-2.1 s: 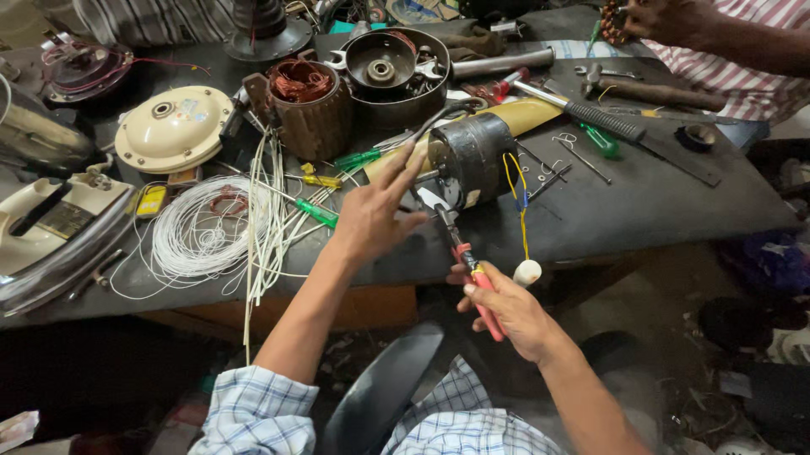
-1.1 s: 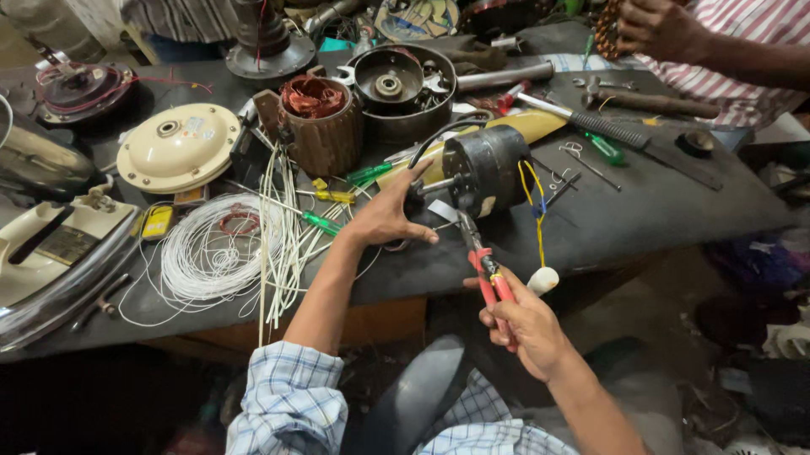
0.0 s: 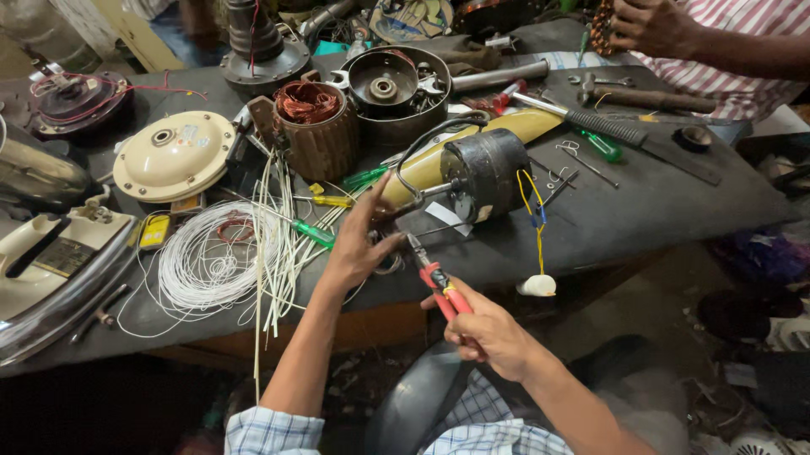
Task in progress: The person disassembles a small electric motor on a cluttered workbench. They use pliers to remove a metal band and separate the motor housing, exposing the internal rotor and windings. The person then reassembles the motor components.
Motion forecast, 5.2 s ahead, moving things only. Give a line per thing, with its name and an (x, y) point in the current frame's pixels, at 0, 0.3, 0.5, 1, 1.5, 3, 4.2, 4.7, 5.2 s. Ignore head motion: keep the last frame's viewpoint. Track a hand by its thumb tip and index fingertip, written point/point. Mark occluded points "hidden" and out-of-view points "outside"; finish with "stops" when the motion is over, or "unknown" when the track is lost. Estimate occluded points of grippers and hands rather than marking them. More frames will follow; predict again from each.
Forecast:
red-handled pliers: (434, 277) (422, 292) (425, 297) (427, 326) (477, 324) (614, 182) (603, 176) (598, 171) (587, 179)
long thin bolt: (438, 230) (422, 244) (423, 246) (428, 256) (430, 260) (557, 208) stops
left hand: (405, 241)/(389, 174) (382, 261)/(390, 195) (382, 264)/(403, 200) (389, 259)/(403, 205) (394, 270)/(412, 203) (393, 246)/(389, 205) (470, 188)/(422, 144) (461, 177)/(417, 141) (471, 192)/(414, 153)
right hand: (454, 327)/(432, 276) (444, 345)/(421, 287) (450, 345)/(426, 289) (471, 355)/(432, 320) (532, 375)/(482, 340) (493, 260)/(495, 247) (605, 220)/(617, 189) (600, 215)/(609, 199) (588, 218)/(600, 196)

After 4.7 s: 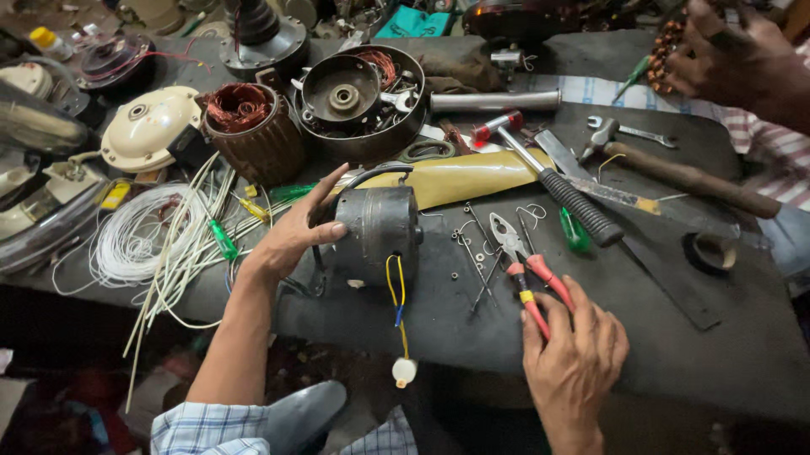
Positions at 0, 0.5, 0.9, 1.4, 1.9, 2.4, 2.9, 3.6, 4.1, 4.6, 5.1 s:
red-handled pliers: (526, 267) (516, 270) (529, 269) (415, 349) (324, 348) (319, 351) (355, 330) (483, 284) (466, 343) stops
black electric motor: (377, 235) (385, 238) (379, 238) (376, 237) (383, 237) (385, 241) (385, 236) (378, 255) (370, 274) (367, 270) (410, 260)
left hand: (341, 234)/(345, 169) (362, 250)/(339, 182) (357, 232)/(339, 173) (343, 217)/(349, 179) (343, 212)/(353, 178) (344, 209)/(353, 176) (342, 210)/(356, 177) (361, 273)/(333, 178) (365, 305)/(328, 186) (363, 308)/(321, 182) (378, 240)/(364, 169)
right hand: (526, 314)/(545, 298) (516, 311)/(542, 289) (541, 304)/(559, 283) (453, 372)/(439, 353) (389, 370)/(374, 354) (373, 369)/(355, 374) (396, 374)/(373, 375) (491, 325)/(518, 315) (366, 345)/(380, 241) (374, 336)/(381, 236) (433, 325)/(447, 209)

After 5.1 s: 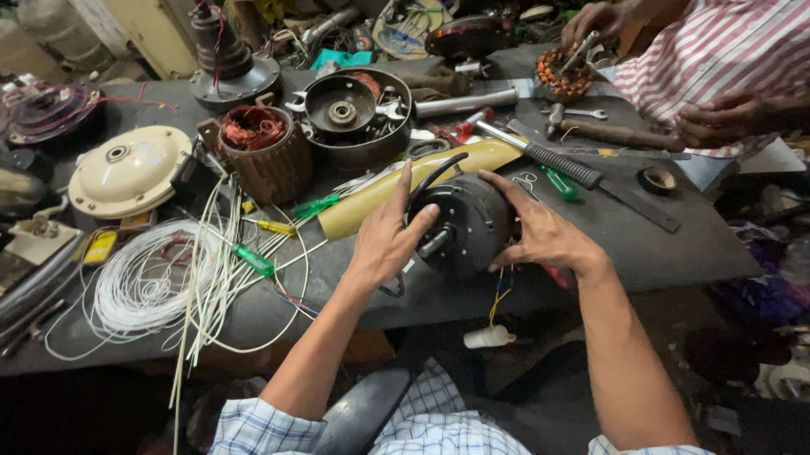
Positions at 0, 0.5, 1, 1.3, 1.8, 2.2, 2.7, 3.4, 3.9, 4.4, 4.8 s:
black electric motor: (461, 225) (465, 202) (475, 204) (478, 212) (483, 228) (488, 233) (491, 238) (486, 242) (490, 250) stops
black motor end cover: (448, 227) (466, 193) (475, 200) (497, 210) (504, 228) (509, 235) (510, 238) (505, 244) (511, 253) (513, 255) (515, 263)
left hand: (434, 212)/(404, 158) (437, 192)/(418, 144) (437, 198)/(432, 160) (445, 210)/(442, 168) (453, 229)/(455, 176) (457, 228)/(472, 183) (459, 230)/(473, 182) (460, 252)/(480, 179) (465, 258)/(486, 187) stops
right hand: (495, 273)/(486, 173) (446, 206)/(490, 154) (478, 172)/(487, 153) (513, 183)/(502, 162) (528, 210)/(507, 180) (537, 222)/(521, 186) (533, 233)/(539, 187) (483, 296)/(558, 202) (490, 297)/(564, 217) (493, 297)/(562, 221) (494, 297)/(561, 235)

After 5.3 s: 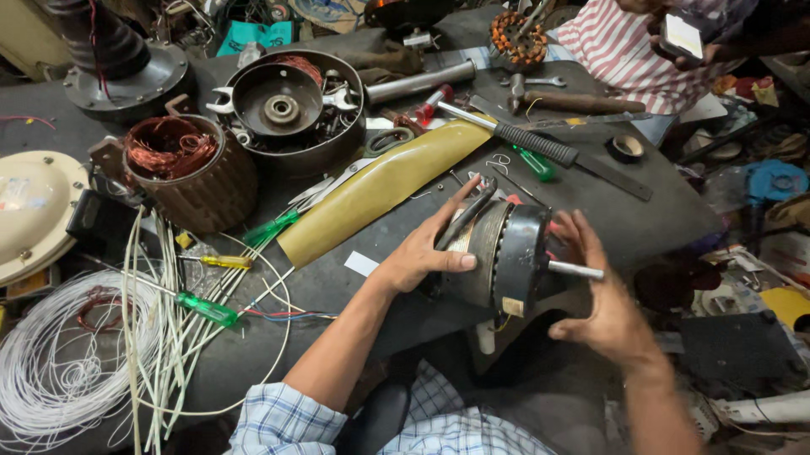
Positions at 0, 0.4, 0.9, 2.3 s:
black motor end cover: (523, 260) (528, 264) (533, 266) (559, 273)
right hand: (552, 340)/(583, 210) (522, 328)/(547, 187) (520, 318)/(535, 207) (575, 313)/(595, 228)

